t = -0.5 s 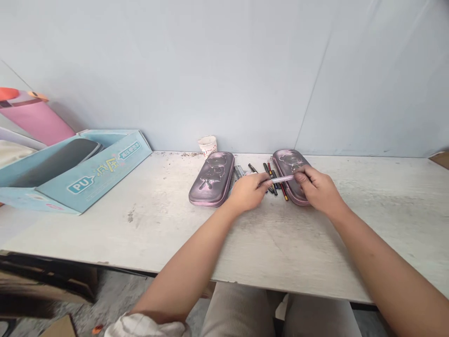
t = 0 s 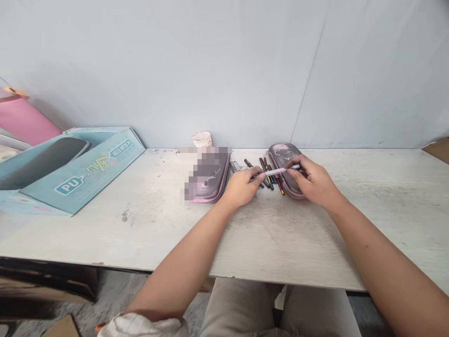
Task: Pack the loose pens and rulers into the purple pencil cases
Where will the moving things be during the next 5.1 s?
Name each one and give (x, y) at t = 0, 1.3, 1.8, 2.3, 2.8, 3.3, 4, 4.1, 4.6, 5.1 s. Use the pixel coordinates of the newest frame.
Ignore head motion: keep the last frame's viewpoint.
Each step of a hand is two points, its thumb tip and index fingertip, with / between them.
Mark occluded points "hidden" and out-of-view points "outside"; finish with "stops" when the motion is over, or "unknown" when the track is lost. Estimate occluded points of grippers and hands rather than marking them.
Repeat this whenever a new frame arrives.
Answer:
purple embossed pencil case: (209, 174) (209, 174) (209, 174) (209, 174) (209, 174) (208, 175) (270, 226) (282, 221) (329, 122) (396, 173)
slim pale pink pen: (276, 171) (287, 167) (280, 174) (269, 173) (258, 167) hidden hidden hidden hidden hidden
left hand: (264, 176)/(265, 179) (254, 173)/(253, 172) (265, 179)/(266, 184) (260, 179)/(262, 177) (238, 161)/(245, 148) (215, 162)/(210, 171) (284, 228)/(286, 199) (300, 221)/(290, 190) (262, 123)/(295, 121) (398, 144)/(340, 146)
right hand: (290, 170)/(287, 169) (297, 168)/(293, 165) (298, 172)/(290, 170) (291, 171)/(288, 177) (292, 165)/(295, 165) (282, 171)/(284, 165) (336, 184)/(332, 191) (375, 167)/(367, 173) (363, 239)/(338, 228) outside/(424, 152)

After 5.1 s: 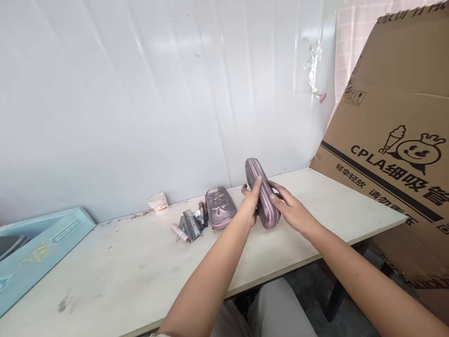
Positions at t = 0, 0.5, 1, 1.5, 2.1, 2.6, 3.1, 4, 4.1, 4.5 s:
purple embossed pencil case: (262, 193) (292, 200) (300, 189) (267, 185) (290, 152) (242, 173) (246, 176) (332, 197) (328, 196) (293, 188)
bunch of pens and rulers: hidden (288, 210) (309, 199) (273, 211) (272, 207) (262, 209) (262, 209) (262, 209) (262, 209) (266, 209)
thick pink highlighter: hidden (301, 207) (316, 195) (268, 209) (266, 208) hidden hidden (263, 203) (263, 203) (265, 207)
left hand: (259, 178)/(250, 182) (274, 186)/(263, 182) (314, 174)/(301, 165) (263, 181)/(265, 179) (260, 178)/(263, 178) (224, 169)/(238, 170) (230, 171)/(233, 175) (321, 190)/(314, 188) (316, 190)/(308, 184) (268, 197)/(258, 200)
right hand: (272, 193)/(267, 180) (320, 197)/(313, 192) (325, 188)/(319, 167) (271, 192)/(262, 178) (326, 149)/(318, 130) (265, 178)/(252, 186) unknown

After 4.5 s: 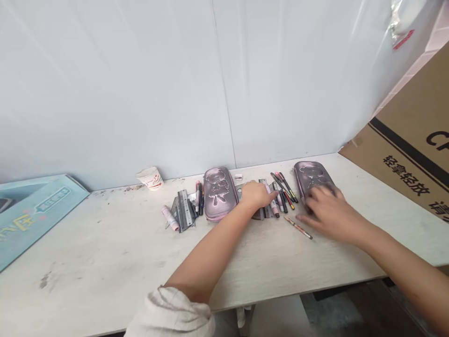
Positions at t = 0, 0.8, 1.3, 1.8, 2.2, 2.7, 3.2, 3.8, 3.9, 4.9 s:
thick pink highlighter: (272, 201) (257, 183) (236, 160) (252, 183) (253, 193) (259, 189) stops
slim pale pink pen: hidden hidden hidden hidden (277, 194) (279, 186) (306, 180) (299, 186) (299, 188) (297, 200)
left hand: (278, 190)/(264, 190) (253, 146)/(264, 159) (231, 137)/(238, 142) (252, 161)/(254, 162) (256, 179)/(258, 178) (260, 175)/(263, 173) (285, 175)/(278, 167) (281, 166)/(276, 164) (281, 171)/(275, 169) (278, 206)/(283, 204)
right hand: (302, 214)/(310, 210) (260, 206)/(268, 212) (258, 190)/(266, 202) (268, 204)/(279, 208) (292, 190)/(298, 193) (281, 197)/(288, 198) (313, 192)/(314, 195) (310, 202)/(312, 203) (310, 206)/(312, 205) (305, 201)/(306, 205)

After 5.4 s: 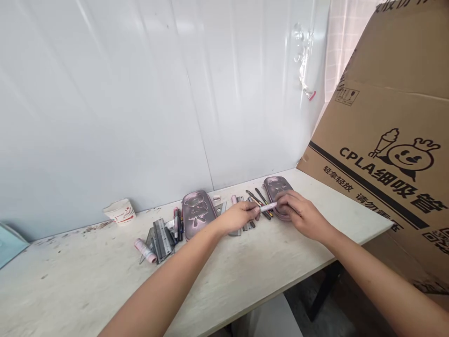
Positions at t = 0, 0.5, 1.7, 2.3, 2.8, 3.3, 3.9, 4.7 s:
slim pale pink pen: (269, 206) (264, 197) (259, 182) (266, 192) (263, 194) (268, 195) (262, 199) (250, 207)
left hand: (262, 210)/(257, 222) (257, 202)/(254, 210) (249, 187)/(247, 196) (231, 199)/(233, 200) (246, 199)/(247, 208) (259, 201)/(258, 211) (254, 202)/(255, 203) (252, 217)/(243, 203)
right hand: (282, 208)/(277, 207) (276, 191)/(276, 196) (267, 177)/(267, 179) (273, 192)/(269, 191) (272, 192)/(268, 190) (281, 191)/(275, 191) (279, 195)/(277, 198) (280, 203)/(283, 194)

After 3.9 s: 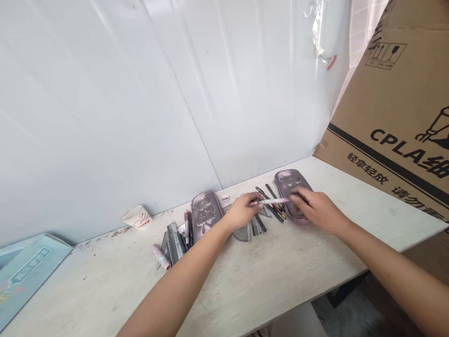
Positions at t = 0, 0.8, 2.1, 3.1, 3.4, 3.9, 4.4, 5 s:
purple embossed pencil case: (207, 213) (207, 213) (205, 221) (187, 220) (181, 221) (187, 213) (183, 226) (185, 225)
bunch of pens and rulers: (258, 213) (260, 209) (262, 212) (249, 227) stops
thick pink highlighter: (240, 208) (240, 208) (243, 198) (222, 216) stops
slim pale pink pen: (272, 201) (260, 207) hidden hidden hidden hidden hidden hidden
left hand: (263, 206)/(264, 204) (262, 218)/(253, 202) (228, 242)/(225, 225) (170, 236)/(168, 222) (169, 237)/(159, 230) (176, 241)/(160, 230) (181, 241)/(181, 226) (181, 244)/(187, 226)
right hand: (292, 198)/(289, 199) (293, 203)/(297, 191) (237, 215)/(238, 206) (187, 242)/(196, 211) (207, 231)/(214, 217) (220, 218)/(222, 209) (200, 237)/(210, 227) (218, 228)/(217, 228)

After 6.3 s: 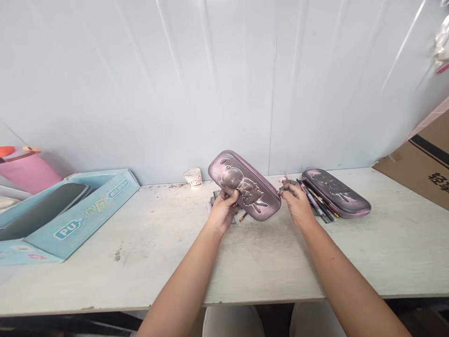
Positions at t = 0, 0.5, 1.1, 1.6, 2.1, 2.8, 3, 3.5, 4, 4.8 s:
purple embossed pencil case: (245, 185) (236, 178) (265, 198) (267, 203) (271, 198) (292, 202) stops
thick pink highlighter: (210, 216) (210, 216) (210, 216) (210, 216) (210, 216) (209, 224) (209, 226) (245, 210) (249, 214) (256, 201)
left hand: (239, 191)/(235, 188) (232, 187)/(230, 187) (255, 195)/(255, 192) (249, 193)/(257, 194) (245, 193)/(245, 189) (217, 196)/(206, 192) (214, 204)/(209, 208) (251, 200)/(253, 206) (254, 199)/(254, 199) (252, 195)/(259, 200)
right hand: (281, 192)/(280, 195) (272, 197)/(274, 201) (279, 195)/(279, 192) (290, 204)/(288, 196) (300, 203)/(296, 201) (283, 202)/(280, 198) (263, 205)/(260, 202) (250, 217)/(248, 213) (262, 203)/(260, 192) (264, 200)/(265, 196)

